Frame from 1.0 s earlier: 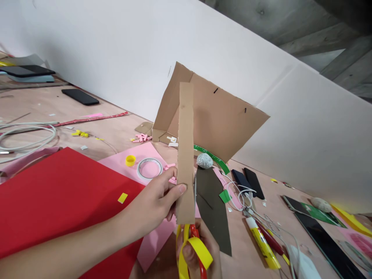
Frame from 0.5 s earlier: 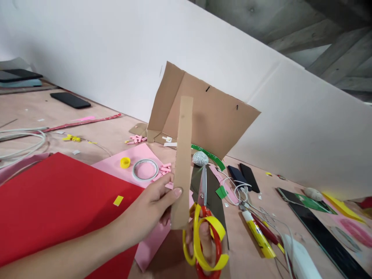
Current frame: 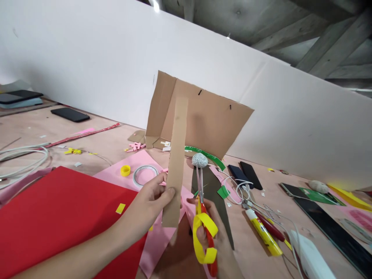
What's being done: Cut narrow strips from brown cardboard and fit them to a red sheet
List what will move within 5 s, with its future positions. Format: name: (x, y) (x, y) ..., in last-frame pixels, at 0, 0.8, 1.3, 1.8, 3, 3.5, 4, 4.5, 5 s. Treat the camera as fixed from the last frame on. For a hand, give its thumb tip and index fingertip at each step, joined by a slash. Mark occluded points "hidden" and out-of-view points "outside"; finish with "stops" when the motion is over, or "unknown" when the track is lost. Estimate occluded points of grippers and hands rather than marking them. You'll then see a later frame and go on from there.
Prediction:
brown cardboard strip: (177, 163) (160, 104) (177, 153) (194, 203) (159, 170) (151, 199) (156, 209) (165, 204) (170, 206)
red and yellow scissors: (205, 211) (205, 205) (216, 209) (241, 190) (207, 195) (190, 202) (192, 203) (191, 201) (189, 206)
yellow paper strip: (193, 225) (158, 203) (153, 220) stops
left hand: (179, 187)/(176, 185) (169, 195)/(149, 204) unknown

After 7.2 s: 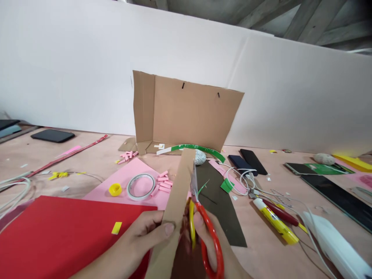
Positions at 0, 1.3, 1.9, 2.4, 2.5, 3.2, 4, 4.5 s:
brown cardboard strip: (173, 221) (132, 239) (133, 242) (132, 241) (131, 242) (131, 235) (143, 198) (142, 207)
red and yellow scissors: (197, 206) (211, 235) (210, 237) (210, 238) (210, 239) (206, 220) (200, 193) hidden
left hand: (178, 225)/(184, 238) (153, 194)/(143, 211) (154, 197)/(141, 216) (154, 196)/(142, 215) (154, 196)/(142, 215) (145, 186)/(139, 203) (146, 188)/(148, 180) (143, 194)/(146, 191)
right hand: (184, 214)/(180, 206) (222, 263)/(213, 252) unknown

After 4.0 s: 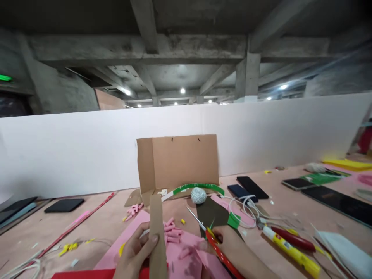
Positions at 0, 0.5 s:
brown cardboard strip: (158, 248) (158, 256)
left hand: (159, 234)/(160, 229) (158, 240)/(160, 240)

